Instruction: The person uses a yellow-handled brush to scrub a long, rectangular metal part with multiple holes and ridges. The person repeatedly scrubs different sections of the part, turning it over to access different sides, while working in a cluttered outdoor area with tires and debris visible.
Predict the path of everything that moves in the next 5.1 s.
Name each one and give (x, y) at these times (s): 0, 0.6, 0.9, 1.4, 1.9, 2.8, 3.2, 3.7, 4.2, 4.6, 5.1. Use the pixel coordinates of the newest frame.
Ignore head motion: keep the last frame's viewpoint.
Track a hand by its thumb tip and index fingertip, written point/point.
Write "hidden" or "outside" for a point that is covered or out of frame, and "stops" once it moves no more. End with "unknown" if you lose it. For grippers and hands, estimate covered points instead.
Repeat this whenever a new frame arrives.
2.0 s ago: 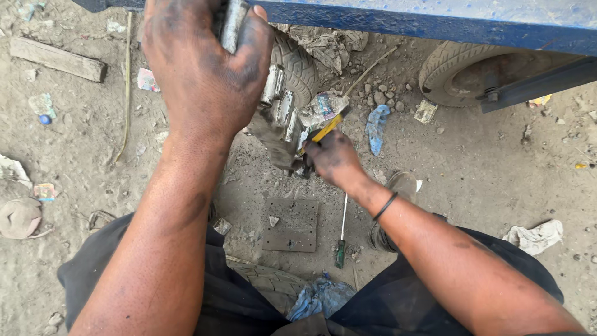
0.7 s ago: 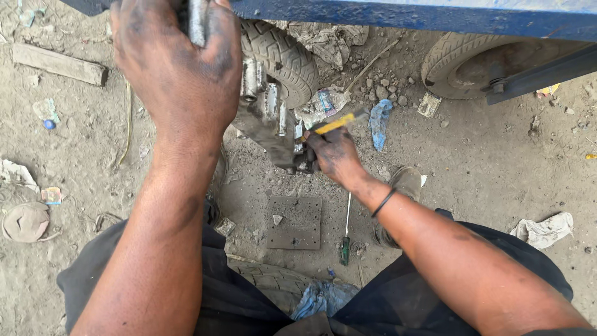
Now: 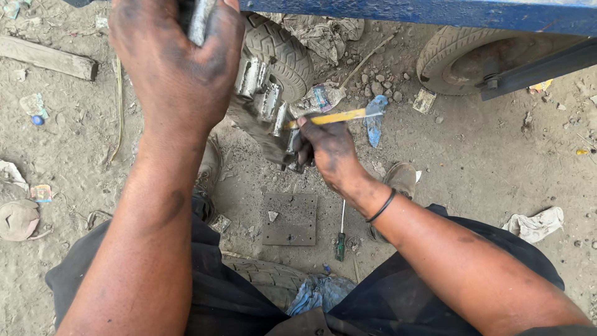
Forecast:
long ridged metal manifold: (247, 90) (253, 83) (252, 82) (252, 86) (252, 90) (255, 88) (254, 92) (252, 91) (254, 86) (262, 96) (250, 90)
yellow scraper blade: (334, 118) (334, 123) (335, 121) (331, 135) (334, 130) (336, 116) (334, 121) (332, 123) (334, 109) (341, 119) (349, 115)
left hand: (219, 17)/(205, 2) (206, 16)/(199, 5) (208, 16)/outside (209, 8)/(195, 3) (213, 15)/(200, 7) (211, 22)/(200, 17) (215, 24)/(202, 11) (205, 23)/(198, 12) (210, 21)/(196, 1) (221, 28)/(214, 21) (209, 25)/outside
right hand: (303, 126)/(297, 137) (303, 129)/(295, 141) (304, 125)/(298, 138) (301, 134)/(294, 145) (303, 125)/(298, 137) (308, 124)/(299, 132) (306, 122)/(299, 134) (306, 116)/(304, 122) (308, 116)/(306, 128) (311, 118)/(304, 128) (322, 122)/(317, 128)

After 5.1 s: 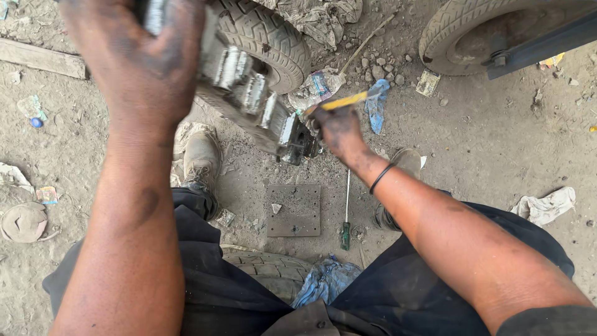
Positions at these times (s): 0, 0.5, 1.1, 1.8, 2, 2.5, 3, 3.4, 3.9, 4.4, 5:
long ridged metal manifold: (229, 80) (212, 77) (252, 79) (253, 59) (246, 49) (256, 45) (286, 66) (355, 93) (385, 60) (401, 48) (396, 30)
yellow scraper blade: (342, 103) (323, 125) (344, 117) (351, 116) (362, 115) (403, 118) (554, 90) outside outside outside outside
left hand: (178, 10)/outside outside (266, 32)/outside (276, 79)/(236, 36) (269, 72)/(222, 41) (263, 36)/(203, 22) outside (150, 48)/(182, 61) outside/(220, 2) (221, 5)/(238, 7) (251, 20)/(262, 28)
right hand: (315, 111)/(310, 118) (298, 131)/(295, 139) (320, 111)/(310, 116) (327, 111)/(317, 110) (339, 109)/(325, 110) (387, 125)/(377, 124) (530, 79)/(494, 87) outside outside outside outside

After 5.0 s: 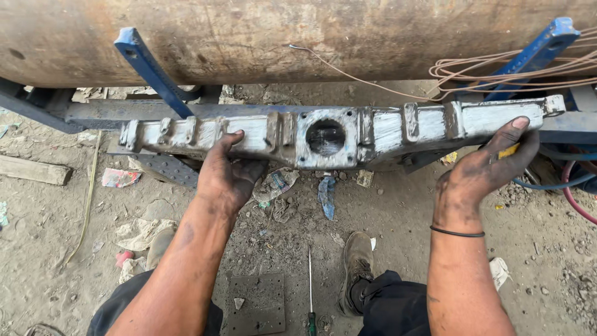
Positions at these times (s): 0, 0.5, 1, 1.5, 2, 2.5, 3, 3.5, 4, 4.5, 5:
long ridged metal manifold: (326, 136) (326, 147) (334, 160) (318, 133) (314, 139) (300, 144) (291, 144) (295, 139) (295, 136) (299, 141) (293, 140)
yellow scraper blade: (508, 151) (492, 158) (468, 168) (423, 177) (322, 164) (320, 122) (272, 98) (279, 77) (263, 97) (275, 109) (269, 118)
left hand: (238, 134)/(246, 138) (260, 149)/(230, 150) (272, 156)/(256, 163) (241, 140)/(247, 147) (247, 140)/(271, 146) (244, 142)/(277, 141) (241, 138)/(272, 137) stops
right hand: (523, 121)/(522, 110) (571, 132)/(569, 105) (470, 126)/(448, 101) (395, 131)/(381, 113) (289, 148)/(291, 140) (293, 131)/(297, 134) (261, 118)/(273, 119) (266, 107)/(280, 115) (261, 126)/(285, 137) (251, 123)/(253, 119) (253, 126)/(246, 120)

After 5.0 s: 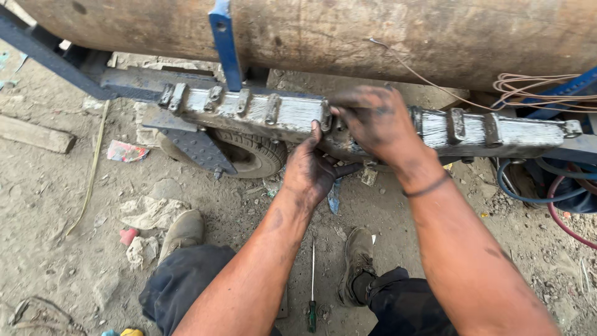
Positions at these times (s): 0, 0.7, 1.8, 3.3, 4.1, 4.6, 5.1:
yellow scraper blade: (353, 105) (356, 112) (366, 110) hidden hidden (342, 83) (358, 87)
right hand: (333, 110)/(329, 104) (339, 116)/(335, 106) (340, 103)/(333, 101) (334, 107)/(332, 101) (331, 96)/(330, 96) (333, 92)/(331, 89) (338, 97)/(336, 90)

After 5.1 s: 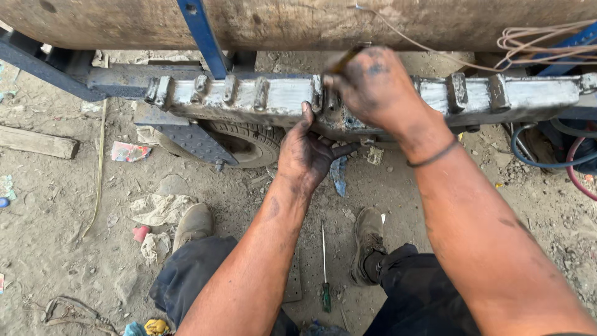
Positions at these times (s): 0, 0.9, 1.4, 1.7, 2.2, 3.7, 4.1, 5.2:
yellow scraper blade: (343, 62) (337, 47) (327, 48) (326, 44) (323, 48) (341, 58) (330, 57) (316, 48)
right hand: (324, 74)/(321, 68) (324, 70)/(332, 72) (319, 79)/(329, 77) (321, 71)/(333, 74) (316, 68)/(326, 67) (327, 69)/(331, 64) (317, 73)/(320, 68) (310, 82)/(313, 76)

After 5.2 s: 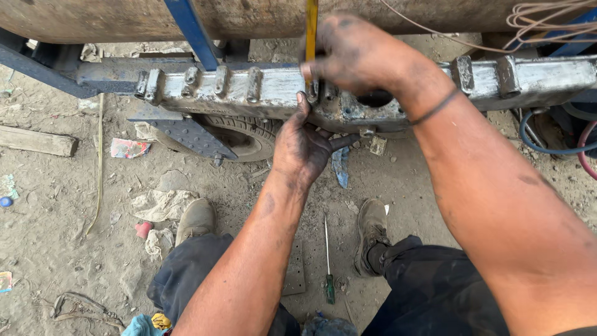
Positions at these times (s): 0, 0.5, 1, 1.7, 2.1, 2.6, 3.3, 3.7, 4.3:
yellow scraper blade: (311, 34) (315, 40) (327, 22) (321, 26) (319, 42) (322, 30) (304, 17) (317, 25) (339, 13)
left hand: (297, 95)/(322, 91) (297, 96)/(323, 96) (298, 94)/(321, 98) (299, 95)/(322, 95) (297, 95)/(322, 93) (297, 94)/(317, 103) (293, 96)/(318, 93) stops
right hand: (305, 71)/(309, 64) (308, 74)/(314, 66) (309, 59)/(324, 53) (312, 60)/(327, 58) (306, 72)/(310, 62) (308, 75)/(307, 63) (298, 52)/(313, 47) (298, 61)/(301, 49) (318, 47)/(318, 48)

